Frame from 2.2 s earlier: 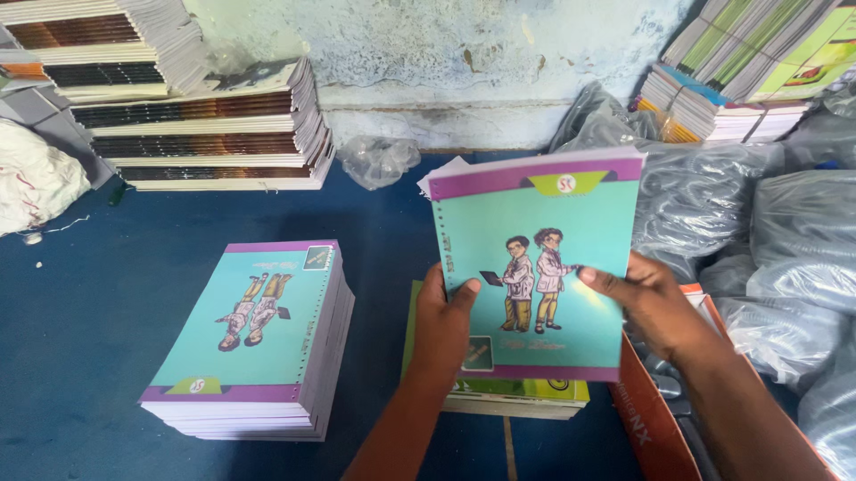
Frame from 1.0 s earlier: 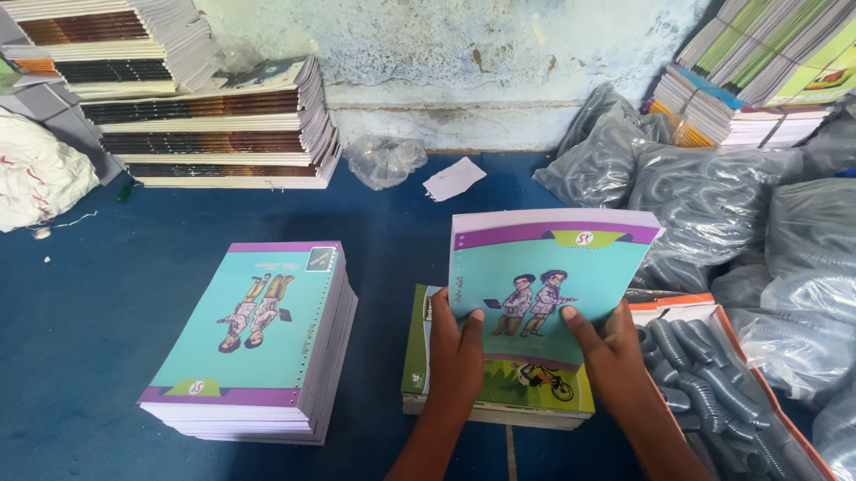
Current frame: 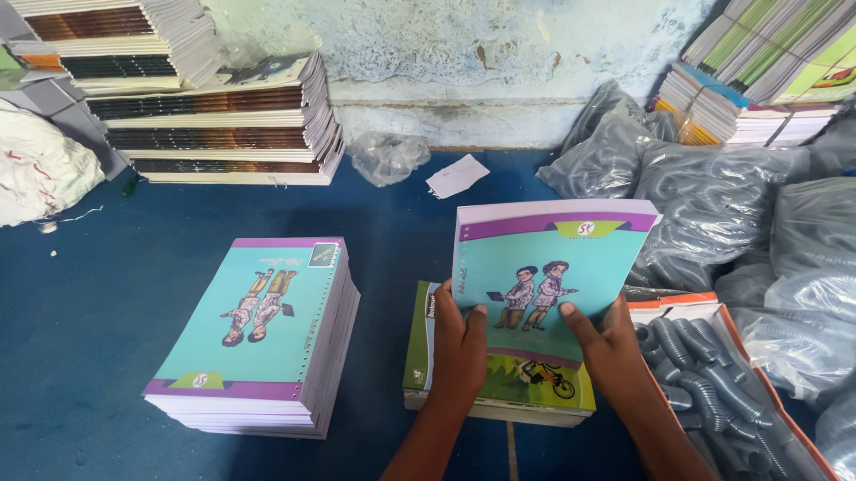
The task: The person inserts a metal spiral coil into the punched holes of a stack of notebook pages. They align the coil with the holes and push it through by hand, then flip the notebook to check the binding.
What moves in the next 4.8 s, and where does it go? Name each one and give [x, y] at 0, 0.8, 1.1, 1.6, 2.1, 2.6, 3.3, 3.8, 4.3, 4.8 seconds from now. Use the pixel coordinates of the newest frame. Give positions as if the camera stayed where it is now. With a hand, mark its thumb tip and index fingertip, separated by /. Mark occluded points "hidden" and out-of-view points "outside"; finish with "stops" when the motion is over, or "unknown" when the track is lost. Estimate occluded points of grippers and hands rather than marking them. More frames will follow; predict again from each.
teal and purple punched notebook: [542, 285] [520, 330] [501, 338] [493, 341] [496, 344] [499, 344] [494, 344] [502, 350] stops
left hand: [479, 307]/[468, 283] [522, 373]/[496, 362] [518, 385]/[491, 376] [512, 389]/[492, 386] [518, 393]/[493, 394] [521, 389]/[497, 389] [522, 396]/[506, 397] [544, 417]/[541, 421] [530, 367]/[522, 383] [523, 370]/[520, 386]
right hand: [566, 307]/[580, 284] [536, 296]/[532, 266] [516, 307]/[504, 279] [507, 313]/[496, 282] [510, 318]/[497, 286] [511, 318]/[495, 295] [512, 318]/[488, 272] [513, 315]/[504, 315] [626, 311]/[615, 300] [674, 403]/[652, 359]

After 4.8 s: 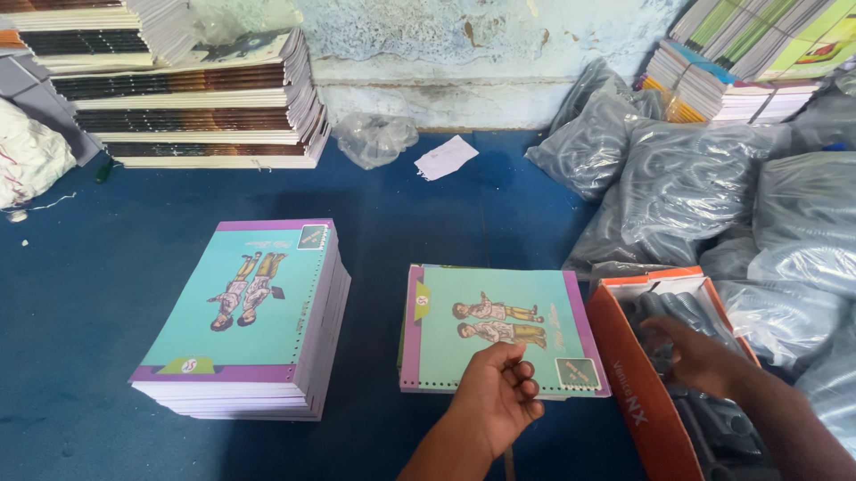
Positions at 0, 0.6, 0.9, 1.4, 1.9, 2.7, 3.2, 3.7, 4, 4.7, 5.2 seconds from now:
gray spiral coil: hidden [696, 298] [583, 350] [515, 349] [485, 348] [478, 349] [477, 347] [477, 353] [472, 356] [481, 359] [493, 345]
left hand: [519, 346]/[516, 361] [516, 327]/[518, 339] [589, 391]/[556, 326] [509, 346]/[520, 343] [478, 341]/[441, 334] [468, 358]/[470, 337] [467, 359]/[462, 351] [463, 364]/[457, 359] [477, 376]/[473, 363] [449, 373]/[442, 378] [409, 367]/[402, 371]
right hand: [661, 374]/[640, 333] [680, 306]/[694, 299] [593, 325]/[603, 313] [540, 367]/[527, 359] [529, 364]/[514, 354] [513, 366]/[497, 358] [513, 365]/[496, 362] [501, 375]/[490, 376] [504, 372]/[488, 367] [567, 329]/[556, 335] [623, 309]/[618, 315]

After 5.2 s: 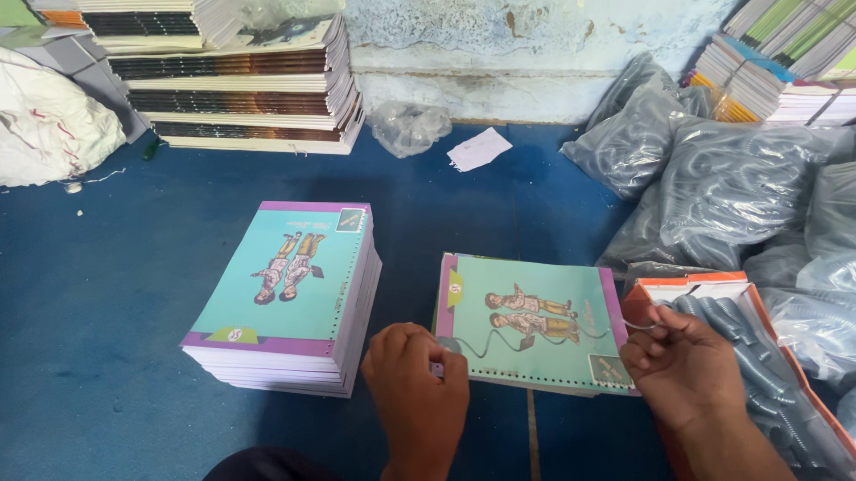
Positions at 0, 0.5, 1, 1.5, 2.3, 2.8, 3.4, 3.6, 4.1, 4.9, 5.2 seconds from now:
gray spiral coil: [528, 338] [516, 344] [513, 351] [508, 329] [503, 323] [513, 334] [526, 349] [533, 360] [516, 346] [544, 361] [543, 357]
left hand: [445, 353]/[438, 356] [450, 349]/[444, 352] [504, 354]/[492, 352] [456, 325]/[446, 331] [434, 320]/[424, 325] [494, 334]/[483, 338] [536, 358]/[526, 370] [549, 365]/[533, 378] [556, 376]/[548, 378] [523, 376]/[516, 341] [515, 368]/[506, 339]
right hand: [664, 310]/[658, 317] [652, 317]/[643, 321] [550, 358]/[542, 369] [592, 333]/[600, 352] [622, 323]/[627, 335] [569, 342]/[558, 344] [558, 363]/[543, 354] [554, 366]/[541, 357] [568, 356]/[545, 348] [570, 357]/[550, 356] [582, 355]/[556, 352]

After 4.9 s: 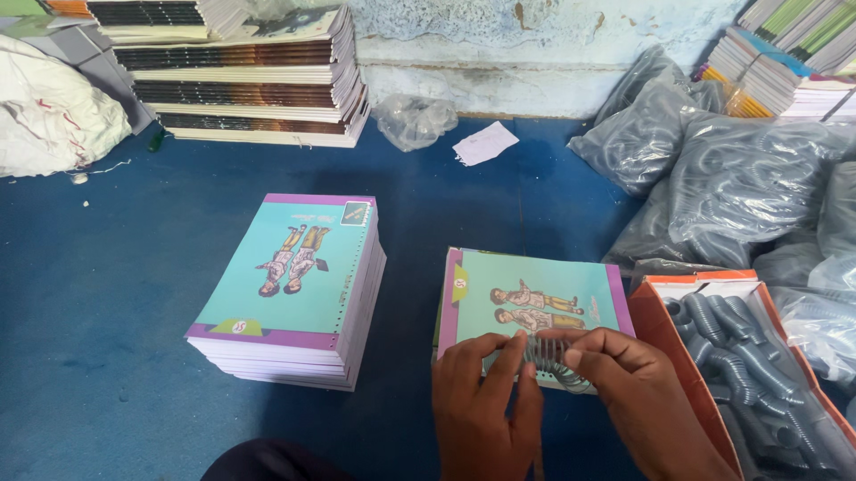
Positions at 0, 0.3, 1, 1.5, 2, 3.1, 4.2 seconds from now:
gray spiral coil: [548, 357] [548, 352] [517, 356] [529, 344] [536, 335] [544, 355] [544, 339]
left hand: [528, 371]/[520, 337] [519, 363]/[510, 334] [488, 346]/[479, 340] [441, 342]/[440, 337] [404, 340]/[404, 339] [516, 351]/[511, 346] [539, 369]/[548, 348]
right hand: [575, 353]/[554, 352] [586, 351]/[560, 348] [564, 362]/[559, 374] [613, 331]/[596, 339] [687, 315]/[669, 319] [574, 357]/[594, 354] [562, 349]/[552, 346]

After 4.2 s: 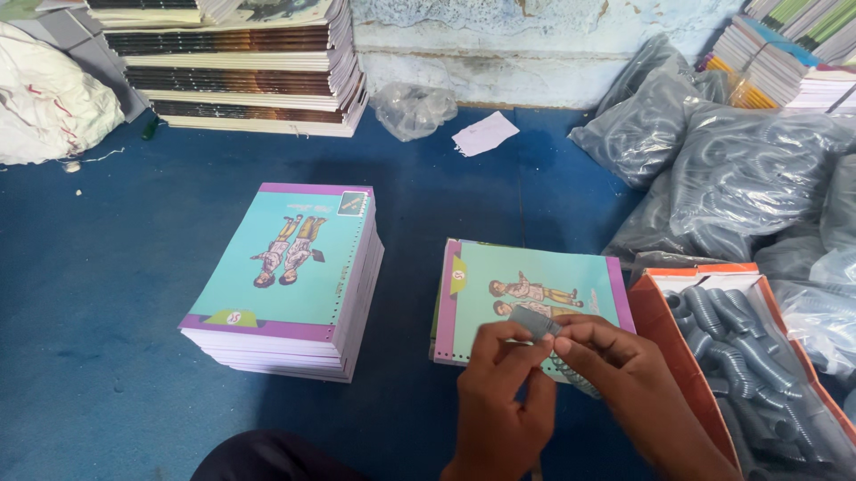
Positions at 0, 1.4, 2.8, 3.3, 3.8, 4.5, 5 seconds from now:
gray spiral coil: [546, 334] [533, 344] [534, 298] [540, 294] [522, 311] [540, 342] [555, 352]
left hand: [541, 364]/[550, 342] [505, 337]/[509, 328] [392, 296]/[386, 308] [355, 292]/[349, 303] [431, 306]/[424, 316] [534, 347]/[521, 353] [562, 357]/[552, 365]
right hand: [564, 344]/[553, 340] [572, 370]/[571, 377] [689, 296]/[668, 304] [758, 294]/[744, 293] [634, 313]/[608, 314] [560, 349]/[561, 338] [565, 345]/[557, 344]

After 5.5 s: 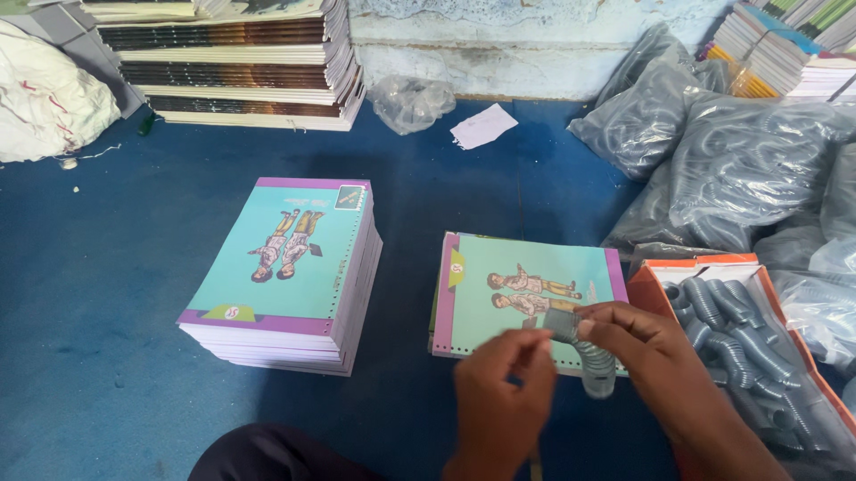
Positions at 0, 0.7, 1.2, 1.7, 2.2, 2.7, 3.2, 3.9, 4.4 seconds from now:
gray spiral coil: [584, 341] [574, 321] [568, 325] [564, 317] [549, 302] [520, 264] [500, 267] [467, 280] [504, 314]
left hand: [548, 345]/[551, 331] [508, 317]/[515, 318] [501, 322]/[509, 309] [476, 305]/[485, 298] [445, 299]/[444, 281] [296, 279]/[293, 277] [226, 291]/[226, 289] [157, 306]/[159, 296] [435, 314]/[439, 307]
right hand: [587, 327]/[573, 327] [617, 311]/[593, 319] [600, 315]/[587, 322] [615, 313]/[596, 314] [635, 295]/[614, 295] [719, 247]/[703, 253] [741, 249]/[735, 254] [728, 255]/[718, 264] [543, 304]/[530, 321]

